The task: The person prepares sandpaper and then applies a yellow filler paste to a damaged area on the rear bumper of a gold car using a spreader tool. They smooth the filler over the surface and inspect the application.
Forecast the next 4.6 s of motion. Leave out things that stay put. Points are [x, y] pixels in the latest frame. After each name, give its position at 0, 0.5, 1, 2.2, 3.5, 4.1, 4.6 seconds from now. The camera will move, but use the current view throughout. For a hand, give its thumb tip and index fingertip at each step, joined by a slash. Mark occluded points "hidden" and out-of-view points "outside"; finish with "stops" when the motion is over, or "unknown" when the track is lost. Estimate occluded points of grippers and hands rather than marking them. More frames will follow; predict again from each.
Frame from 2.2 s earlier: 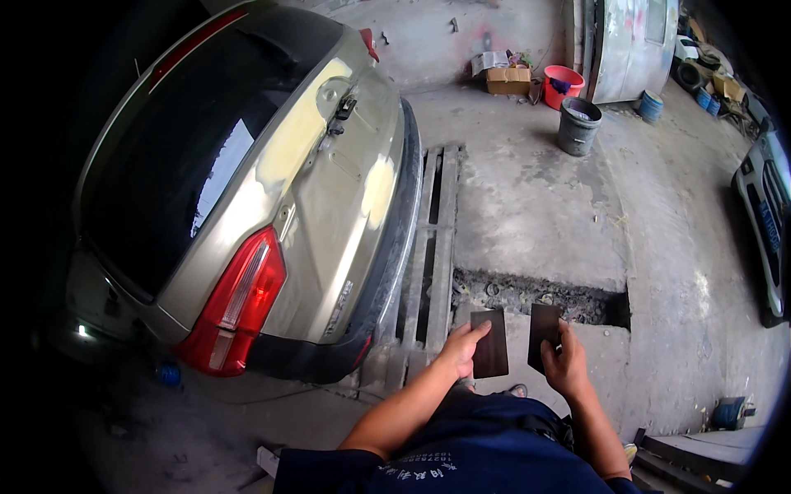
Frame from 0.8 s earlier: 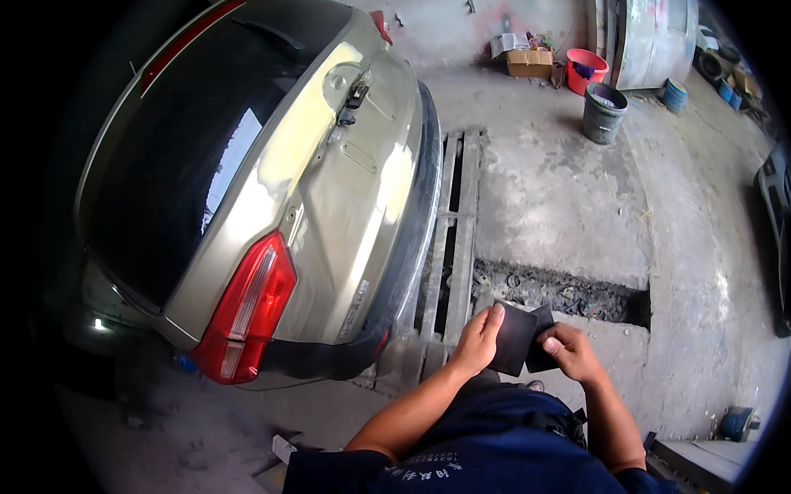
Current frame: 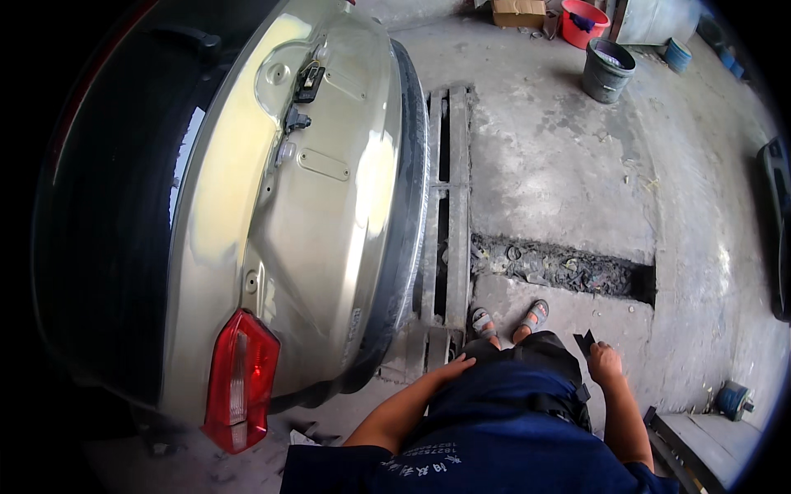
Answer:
rectangular steel filler spreader: [582, 346] [595, 363] [566, 403] [557, 400] [576, 365] [586, 335] [590, 345]
rectangular steel filler spreader: [591, 343] [603, 360] [576, 399] hidden hidden hidden hidden
left hand: [475, 358]/[467, 352] [425, 302]/[419, 289] [391, 192]/[381, 161] [403, 187]/[401, 158] [380, 309]/[368, 276] [255, 243]/[211, 204] [267, 197]/[242, 150]
right hand: [593, 357]/[594, 356] [603, 368]/[604, 366] [571, 405]/[574, 406] [560, 404]/[563, 410] [580, 375]/[582, 380] [591, 340]/[592, 343] [594, 348]/[596, 351]

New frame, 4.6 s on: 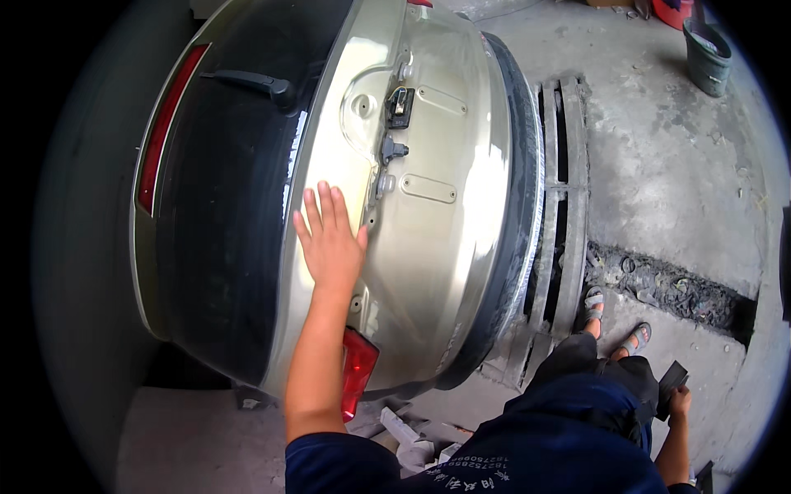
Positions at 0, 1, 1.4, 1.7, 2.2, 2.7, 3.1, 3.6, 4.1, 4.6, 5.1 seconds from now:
rectangular steel filler spreader: [671, 385] [668, 382] [667, 379] [668, 375] [676, 378] [682, 357] [683, 360] [672, 378] [671, 374] [682, 372] [683, 391]
left hand: [362, 228]/[331, 189] [367, 168]/[338, 141] [360, 211]/[337, 180] [359, 211]/[324, 181] [368, 195]/[317, 167] [347, 290]/[293, 273] [357, 149]/[324, 120] [374, 56]/[347, 39] [390, 59]/[383, 39] [337, 132]/[321, 106] [362, 211]/[350, 178]
right hand: [673, 389]/[674, 393] [670, 388]/[670, 392] [669, 385]/[669, 388] [672, 381]/[673, 385] [679, 381]/[679, 385] [687, 359]/[689, 360] [686, 362]/[686, 364] [675, 382]/[674, 388] [675, 380]/[674, 385] [685, 376]/[684, 379] [685, 396]/[684, 399]

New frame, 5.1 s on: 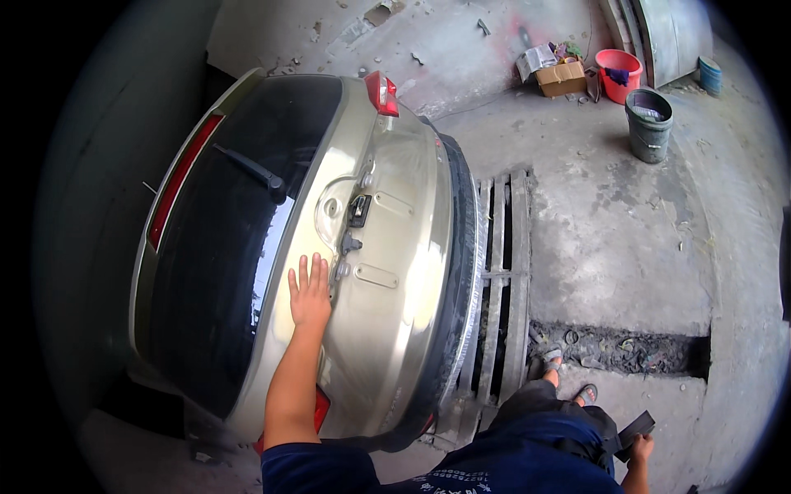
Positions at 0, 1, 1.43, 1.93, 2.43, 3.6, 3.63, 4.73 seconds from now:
rectangular steel filler spreader: [635, 432] [611, 468] outside outside outside outside outside outside
left hand: [327, 287]/[321, 261] [354, 308]/[336, 279] [490, 449]/[499, 427] outside/[455, 487] outside [504, 461]/[498, 453] [509, 464]/[503, 456] outside
right hand: [637, 436]/[637, 439] [615, 470]/[615, 474] outside outside outside outside outside outside

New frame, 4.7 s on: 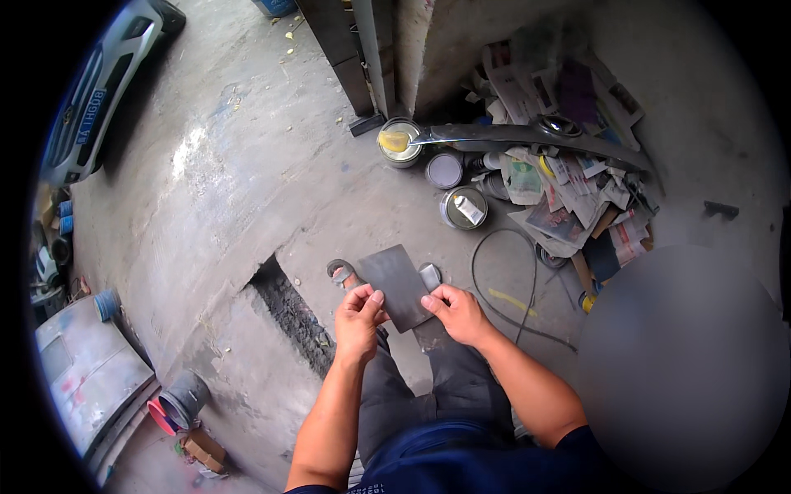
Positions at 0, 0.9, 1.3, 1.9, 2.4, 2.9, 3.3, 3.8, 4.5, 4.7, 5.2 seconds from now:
rectangular steel filler spreader: [394, 284] [330, 211] [321, 201] [325, 195] [338, 192] [341, 195] [345, 195] [352, 191] [330, 212] [337, 216] [349, 226]
rectangular steel filler spreader: hidden [355, 222] [347, 215] [352, 211] [384, 167] [381, 179] [379, 196] [373, 216] [378, 183] [374, 191] [373, 211]
left hand: [378, 290]/[377, 288] [327, 216]/[327, 204] [319, 206]/[317, 192] [322, 199]/[320, 187] [333, 194]/[328, 184] [340, 197]/[335, 188] [344, 197]/[339, 187] [353, 196]/[347, 184] [319, 188]/[333, 208] [332, 190]/[337, 199] [352, 198]/[351, 202]
right hand: [423, 298]/[431, 303] [362, 225]/[363, 196] [353, 220]/[350, 194] [359, 211]/[357, 183] [382, 170]/[391, 150] [382, 173]/[379, 169] [378, 191]/[381, 182] [366, 211]/[372, 209] [382, 186]/[383, 178] [379, 194]/[377, 175] [369, 204]/[371, 202]

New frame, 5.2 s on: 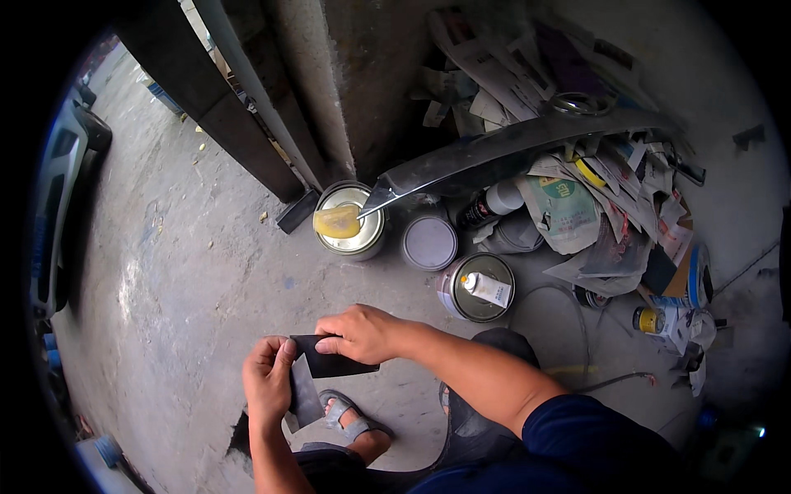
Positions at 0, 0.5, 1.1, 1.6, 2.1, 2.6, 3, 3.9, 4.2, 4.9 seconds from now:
rectangular steel filler spreader: [302, 393] [293, 393] [279, 390] [280, 385] [283, 387] [288, 397] [282, 400] [282, 413] [288, 432] [300, 485]
rectangular steel filler spreader: [334, 356] [327, 317] [301, 334] [299, 332] [302, 331] [299, 333] [290, 335] [279, 349] [275, 367] [267, 425]
small tin of filler paste: [430, 243] [430, 243] [430, 243] [430, 243] [430, 243] [430, 243] [430, 243] [420, 243] [386, 290] [377, 315]
round grey tin lid: [430, 242] [430, 242] [430, 242] [430, 242] [430, 242] [430, 242] [430, 242] [419, 241] [383, 288] [372, 316]
left hand: [290, 343]/[292, 349] [277, 339]/[286, 354] [264, 337]/[266, 358] [265, 335]/[268, 356] [270, 334]/[271, 353] [268, 338]/[271, 357] [263, 342]/[264, 362] [258, 359]/[261, 378] [257, 380]/[260, 400] [253, 444]/[265, 460]
right hand: [321, 347]/[326, 338] [322, 296]/[329, 300] [480, 288]/[485, 276] [482, 300]/[498, 283] [448, 308]/[445, 297] [449, 299]/[450, 289] [448, 285]/[451, 278] [409, 273]/[407, 223] [376, 309]/[379, 261] [398, 342]/[359, 315]

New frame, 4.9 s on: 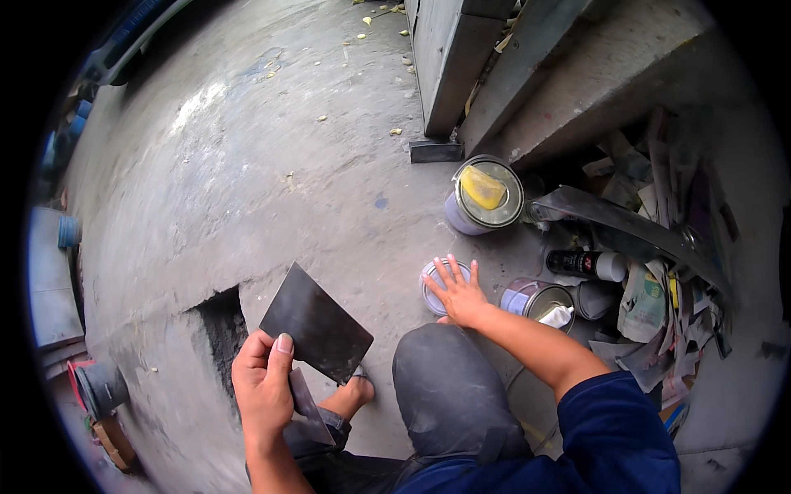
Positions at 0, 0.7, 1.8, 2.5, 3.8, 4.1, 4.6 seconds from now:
rectangular steel filler spreader: [310, 409] [319, 414] [326, 400] [330, 399] [334, 394] [311, 369] [347, 419]
rectangular steel filler spreader: [316, 324] [324, 324] [332, 312] [333, 313] [363, 309] [356, 285] [424, 341]
round grey tin lid: [446, 283] [447, 271] [451, 271] [453, 271] [493, 195] stops
left hand: [284, 335]/[284, 359] [292, 338]/[292, 361] [305, 325]/[298, 348] [306, 326]/[298, 349] [324, 316]/[319, 340] [311, 298]/[318, 321] [368, 352]/[363, 360]
right hand: [444, 319]/[429, 274] [439, 300]/[432, 253] [439, 300]/[437, 255] [439, 299]/[433, 260] [453, 284]/[456, 290] [415, 348]/[389, 321] [459, 342]/[436, 329]

